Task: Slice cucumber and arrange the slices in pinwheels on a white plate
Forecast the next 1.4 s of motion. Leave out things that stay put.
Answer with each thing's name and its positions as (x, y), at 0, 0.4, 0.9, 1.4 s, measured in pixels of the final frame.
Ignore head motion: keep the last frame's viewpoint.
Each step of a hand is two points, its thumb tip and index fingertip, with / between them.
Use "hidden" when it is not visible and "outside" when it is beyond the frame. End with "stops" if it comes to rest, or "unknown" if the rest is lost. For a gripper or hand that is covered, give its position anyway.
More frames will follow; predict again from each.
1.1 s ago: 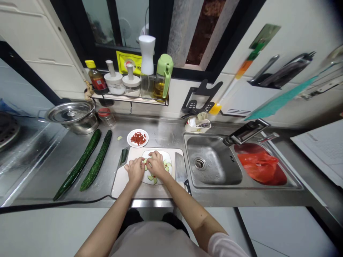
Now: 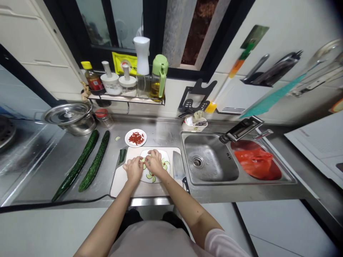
left hand: (141, 162)/(142, 159) (133, 163)/(133, 160) (138, 175)/(135, 169) (142, 177)/(140, 172)
right hand: (146, 161)/(146, 162) (164, 155)/(163, 152) (172, 180)/(174, 174) (166, 178)/(169, 174)

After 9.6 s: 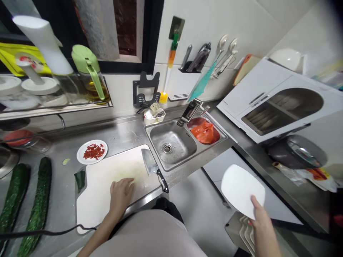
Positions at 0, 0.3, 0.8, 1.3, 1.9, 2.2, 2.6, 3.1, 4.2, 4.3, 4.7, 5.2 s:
empty white square plate: hidden (194, 157) (146, 149) (130, 141) (126, 138) stops
short cucumber end piece: (80, 179) (80, 179) (80, 179) (80, 179) (80, 179) (80, 179) (80, 179) (80, 179) (81, 177) (80, 177) (80, 173) (82, 172)
left hand: (132, 184)/(133, 180) (148, 176)/(148, 172) (138, 162)/(135, 160) (121, 154)/(118, 152) (117, 151)/(114, 148) (116, 150)/(114, 147) (116, 151)/(116, 148) (116, 151)/(118, 148) (84, 179)/(80, 175) (82, 181)/(75, 177) (86, 174)/(71, 175) (86, 174)/(80, 173)

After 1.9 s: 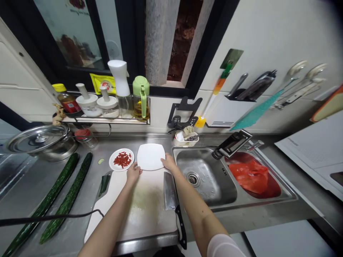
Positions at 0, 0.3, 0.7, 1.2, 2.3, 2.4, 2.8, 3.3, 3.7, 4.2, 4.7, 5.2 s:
black-handled kitchen knife: (174, 204) (174, 204) (174, 204) (174, 204) (174, 204) (174, 204) (173, 202) (173, 203) (175, 203) (168, 200) (147, 198) (142, 204)
short cucumber end piece: (105, 183) (105, 183) (105, 183) (105, 183) (104, 182) (103, 182) (105, 177) (106, 177) (127, 196) (130, 197) (132, 200) (133, 200)
left hand: (139, 166)/(138, 162) (139, 165)/(139, 161) (139, 166)/(140, 162) (139, 166)/(141, 163) (105, 187)/(104, 180) (103, 187)/(100, 180) (108, 180)/(98, 177) (108, 181)/(104, 177) (128, 199)/(128, 191) (131, 202)/(130, 191) (132, 202)/(133, 198) (134, 205)/(136, 200)
right hand: (162, 159)/(164, 155) (162, 158)/(163, 154) (162, 159)/(164, 154) (161, 159)/(164, 155) (192, 191)/(192, 184) (187, 193)/(188, 187) (173, 205)/(178, 204) (173, 208)/(178, 205) (175, 210)/(180, 207) (172, 207)/(171, 203) (153, 205)/(153, 206) (150, 216)/(151, 215)

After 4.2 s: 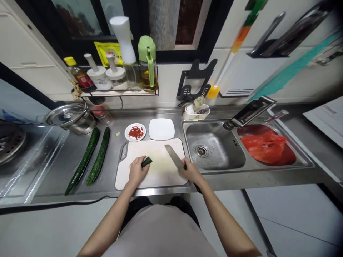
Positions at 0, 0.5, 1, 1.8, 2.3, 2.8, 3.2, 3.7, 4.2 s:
black-handled kitchen knife: (180, 163) (161, 161) (157, 164) (155, 166) (155, 165) stops
left hand: (148, 164)/(146, 157) (148, 163)/(149, 161) stops
right hand: (182, 169)/(181, 166) (166, 166)/(166, 167) (164, 173)/(165, 173) (164, 175)/(162, 174) (163, 174)/(161, 176) (163, 173)/(161, 175) (162, 173)/(159, 173) stops

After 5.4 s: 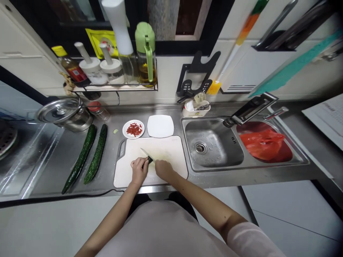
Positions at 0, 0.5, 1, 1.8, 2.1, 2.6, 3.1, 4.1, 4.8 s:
black-handled kitchen knife: (152, 159) (155, 162) (159, 162) (165, 160) (164, 161) (166, 160) (172, 158) (165, 155) (154, 160)
round cucumber slice: hidden hidden hidden (158, 155) (155, 156) (141, 147) (130, 144) stops
left hand: (147, 161)/(149, 159) (148, 161)/(149, 159) (147, 161)/(149, 158) (143, 152)/(143, 149) (152, 154)/(154, 151) (138, 147)/(138, 146) (128, 144)/(129, 142) (142, 157)/(143, 155) (148, 163)/(150, 160)
right hand: (158, 165)/(157, 165) (163, 170)/(161, 170) unknown

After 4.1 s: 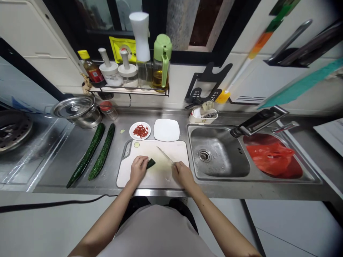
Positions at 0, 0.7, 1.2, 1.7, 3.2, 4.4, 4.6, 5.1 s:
black-handled kitchen knife: (170, 160) (159, 164) (158, 164) (158, 164) (158, 167) (156, 164) (156, 163) (155, 161)
left hand: (147, 159)/(148, 158) (152, 166)/(154, 163) stops
right hand: (175, 166)/(174, 166) (165, 172)/(164, 169) (165, 173)/(164, 170) (166, 173)/(163, 170) (167, 174)/(163, 171) (164, 171)/(160, 168) stops

